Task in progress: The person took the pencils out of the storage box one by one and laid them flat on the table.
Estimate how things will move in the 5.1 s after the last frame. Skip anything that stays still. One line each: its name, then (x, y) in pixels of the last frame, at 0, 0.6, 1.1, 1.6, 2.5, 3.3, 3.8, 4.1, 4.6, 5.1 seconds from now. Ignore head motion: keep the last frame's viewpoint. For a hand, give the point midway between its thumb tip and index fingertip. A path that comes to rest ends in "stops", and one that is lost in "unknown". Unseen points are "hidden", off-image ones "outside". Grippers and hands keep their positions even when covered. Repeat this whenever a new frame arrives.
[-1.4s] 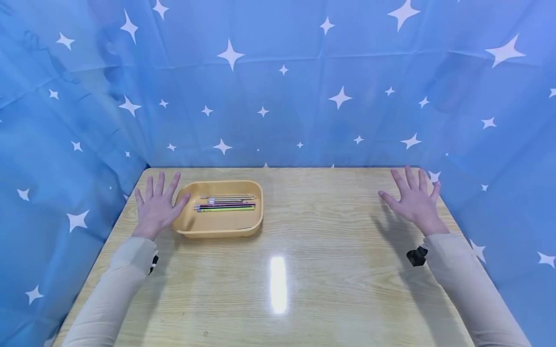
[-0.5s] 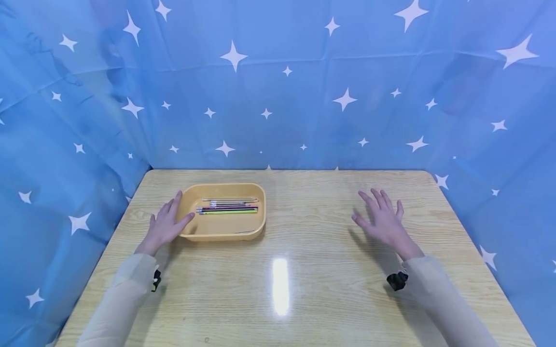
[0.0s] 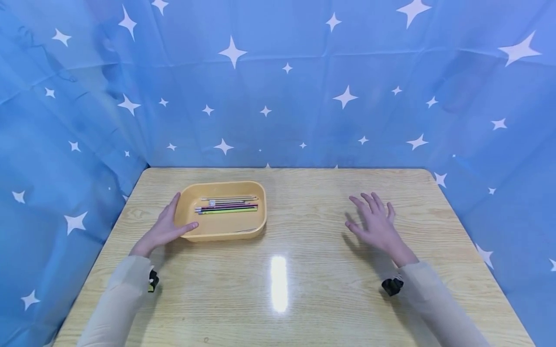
orange plastic storage box: (222, 210) (226, 210) (237, 209) (245, 209) stops
lime green pencil: (228, 212) (232, 211) (241, 211) (249, 211) (248, 211) (248, 211) (249, 212) (249, 212) (246, 206) (246, 199)
dark blue pencil: (227, 209) (231, 208) (240, 208) (248, 208) stops
red pencil: (228, 207) (231, 206) (240, 206) (248, 207) stops
left hand: (193, 208) (197, 212) (209, 210) (217, 208) stops
right hand: (356, 210) (336, 214) (312, 208) (288, 206) (257, 207) (253, 211) (257, 211) (257, 211) (252, 208) (252, 200)

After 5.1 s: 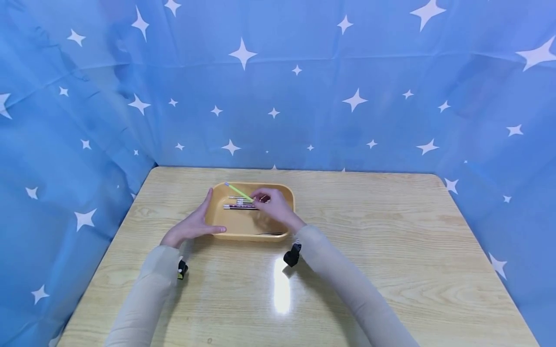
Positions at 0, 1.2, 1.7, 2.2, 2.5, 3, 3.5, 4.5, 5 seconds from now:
lime green pencil: (252, 200) (286, 192) (309, 194) (336, 203) (352, 208) (374, 210) (384, 214) stops
right hand: (258, 202) (294, 193) (316, 194) (343, 203) (358, 206) (382, 209) (393, 214) (391, 208) (368, 205)

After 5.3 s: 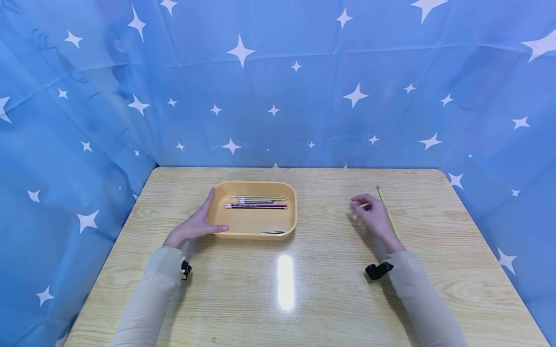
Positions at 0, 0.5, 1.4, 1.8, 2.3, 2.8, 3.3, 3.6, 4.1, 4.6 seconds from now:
right hand: (359, 202) (339, 204) (305, 196) (294, 196) (276, 200) (265, 203) (264, 208) (263, 209) (260, 209) (257, 214)

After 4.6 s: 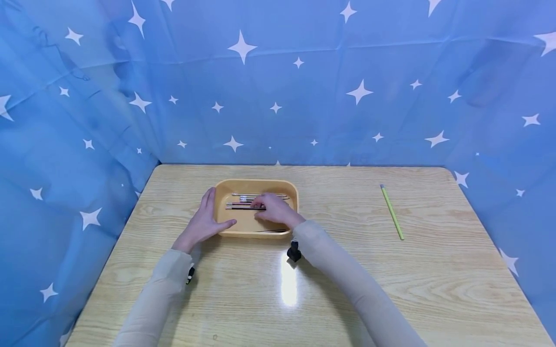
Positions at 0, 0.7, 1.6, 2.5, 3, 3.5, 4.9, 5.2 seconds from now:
dark blue pencil: (256, 209) (256, 211) (252, 209) (265, 196) (291, 191) (311, 195) (363, 199) (373, 198)
right hand: (259, 212) (262, 212) (260, 211) (275, 198) (302, 193) (321, 196) (373, 200) (383, 199)

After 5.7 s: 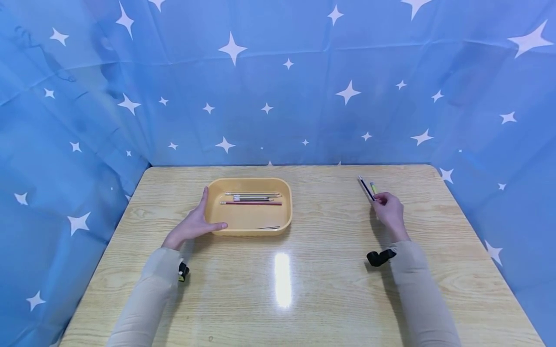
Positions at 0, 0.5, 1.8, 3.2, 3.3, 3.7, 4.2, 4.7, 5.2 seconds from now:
right hand: (382, 200) (383, 202) (358, 197) (301, 195) (297, 196) (284, 198) (275, 201) (261, 204) (254, 204)

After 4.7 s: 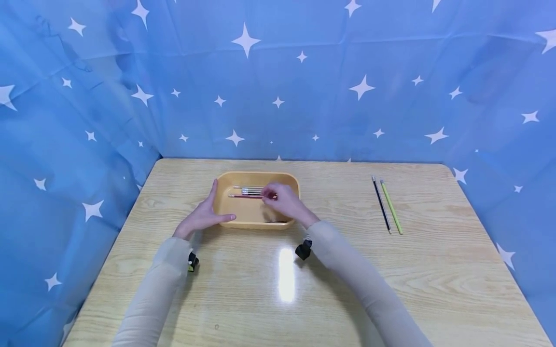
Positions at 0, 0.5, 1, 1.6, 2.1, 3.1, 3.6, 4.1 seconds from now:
red pencil: (260, 198) (259, 197) (259, 199) (260, 203) (260, 204) (259, 193) (266, 189) (281, 185)
right hand: (269, 198) (262, 198) (262, 201) (263, 203) (264, 203) (264, 195) (271, 190) (287, 186)

